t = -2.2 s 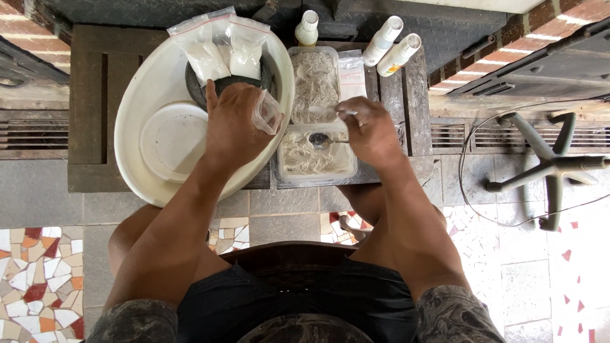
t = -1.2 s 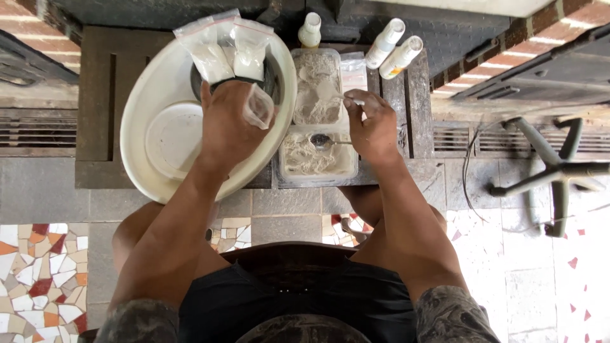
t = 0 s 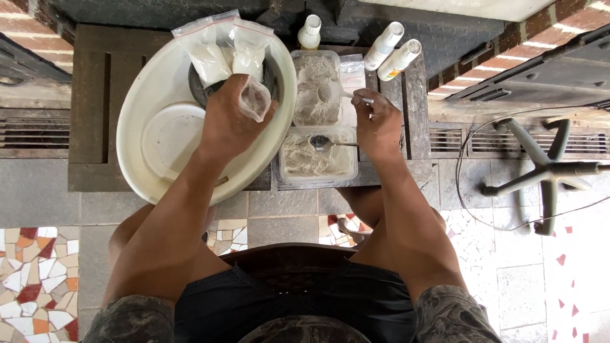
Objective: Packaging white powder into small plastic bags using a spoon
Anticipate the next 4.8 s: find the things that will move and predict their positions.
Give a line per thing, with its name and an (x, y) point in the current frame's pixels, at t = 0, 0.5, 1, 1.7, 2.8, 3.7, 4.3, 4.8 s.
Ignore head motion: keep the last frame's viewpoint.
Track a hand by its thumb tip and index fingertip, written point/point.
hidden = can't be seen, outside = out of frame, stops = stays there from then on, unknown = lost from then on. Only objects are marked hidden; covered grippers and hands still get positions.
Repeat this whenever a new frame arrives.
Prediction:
small clear plastic bag: (254, 99) (259, 103) (262, 106) (279, 120) (265, 109) (271, 111) (277, 121) (266, 110)
white plastic spoon: (345, 95) (345, 96) (358, 92) (316, 128) (347, 97) (365, 91) (305, 135) (344, 98)
left hand: (278, 104)/(257, 94) (278, 104)/(263, 95) (280, 104)/(267, 101) (290, 122)/(281, 118) (279, 112)/(264, 109) (284, 120)/(268, 106) (287, 130)/(276, 116) (281, 119)/(265, 109)
right hand: (360, 98)/(356, 96) (360, 99)/(356, 97) (380, 93)/(371, 90) (332, 132)/(324, 129) (359, 100)/(355, 96) (392, 93)/(382, 92) (315, 143)/(305, 143) (354, 103)/(348, 98)

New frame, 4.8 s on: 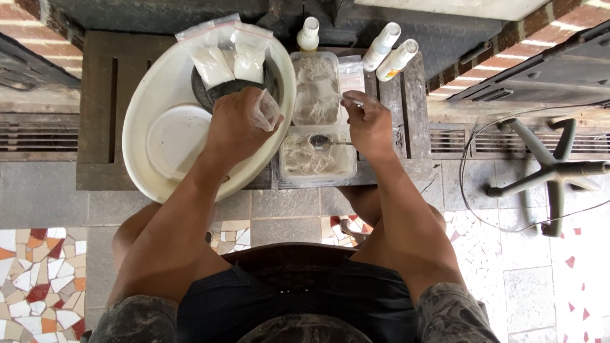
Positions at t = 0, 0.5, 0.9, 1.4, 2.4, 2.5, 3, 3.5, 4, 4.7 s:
white plastic spoon: (341, 98) (327, 109) (348, 95) (343, 98) (332, 108) (317, 117) (346, 97) (354, 99) (353, 101) (352, 96)
right hand: (352, 102)/(346, 98) (330, 112)/(324, 105) (365, 100)/(356, 92) (353, 103)/(348, 98) (369, 107)/(358, 108) (343, 121)/(337, 122) (373, 102)/(359, 97) (368, 100)/(362, 98) (368, 105)/(359, 100) (371, 100)/(363, 95)

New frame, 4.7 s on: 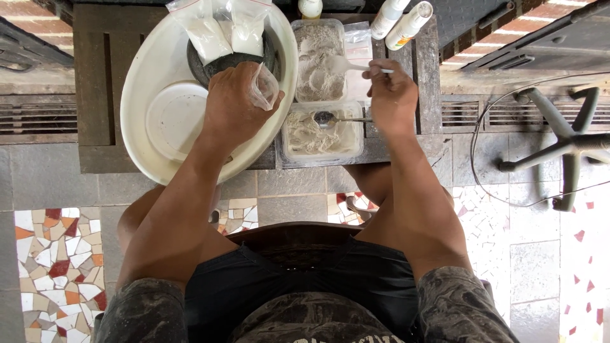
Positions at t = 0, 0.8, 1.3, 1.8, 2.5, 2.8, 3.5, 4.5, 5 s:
white plastic spoon: (356, 67) (323, 89) (344, 77) (346, 68) (353, 64) (351, 67) (362, 63) (355, 60) (340, 59)
left hand: (278, 96)/(260, 91) (281, 98)/(268, 92) (280, 94)/(267, 89) (279, 93)/(263, 85) (275, 85)/(259, 86) (277, 88)/(259, 85) (274, 84)/(259, 87) (276, 92)/(261, 84) (280, 97)/(262, 86)
right hand: (377, 71)/(369, 65) (352, 91)/(345, 91) (377, 90)/(361, 85) (367, 72)/(355, 66) (373, 72)/(362, 67) (370, 71)/(360, 68) (389, 64)/(378, 60) (383, 68)/(372, 60) (357, 66)/(350, 61)

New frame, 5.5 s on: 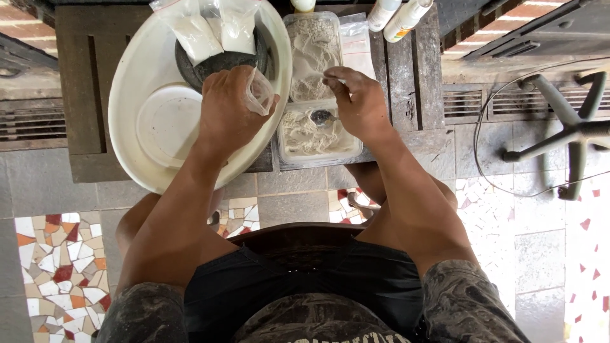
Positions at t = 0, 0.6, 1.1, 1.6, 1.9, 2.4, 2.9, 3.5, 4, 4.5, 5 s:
white plastic spoon: (321, 74) (330, 88) (351, 66) (355, 66) (353, 67) (352, 64) (360, 61) (352, 67) (287, 109) (363, 57) (351, 67)
right hand: (331, 83)/(327, 72) (339, 84)/(332, 82) (369, 71)/(360, 66) (369, 75)/(360, 67) (370, 73)/(362, 66) (371, 70)/(363, 64) (383, 63)/(373, 59) (393, 62)/(386, 64) (306, 122)/(298, 122) (391, 58)/(382, 61) (370, 70)/(363, 64)

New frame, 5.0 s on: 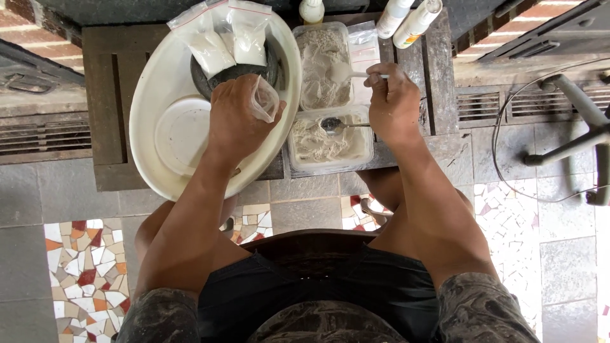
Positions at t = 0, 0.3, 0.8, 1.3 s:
small clear plastic bag: (265, 99) (265, 100) (267, 100) (283, 110)
white plastic spoon: (358, 74) (354, 74) (374, 64) (305, 117)
left hand: (280, 106)/(261, 91) (281, 107)/(261, 88) (283, 107)/(263, 96) (293, 114)/(275, 109)
right hand: (378, 77)/(371, 71) (369, 77)/(362, 72) (404, 61)/(400, 62) (327, 122)/(312, 135)

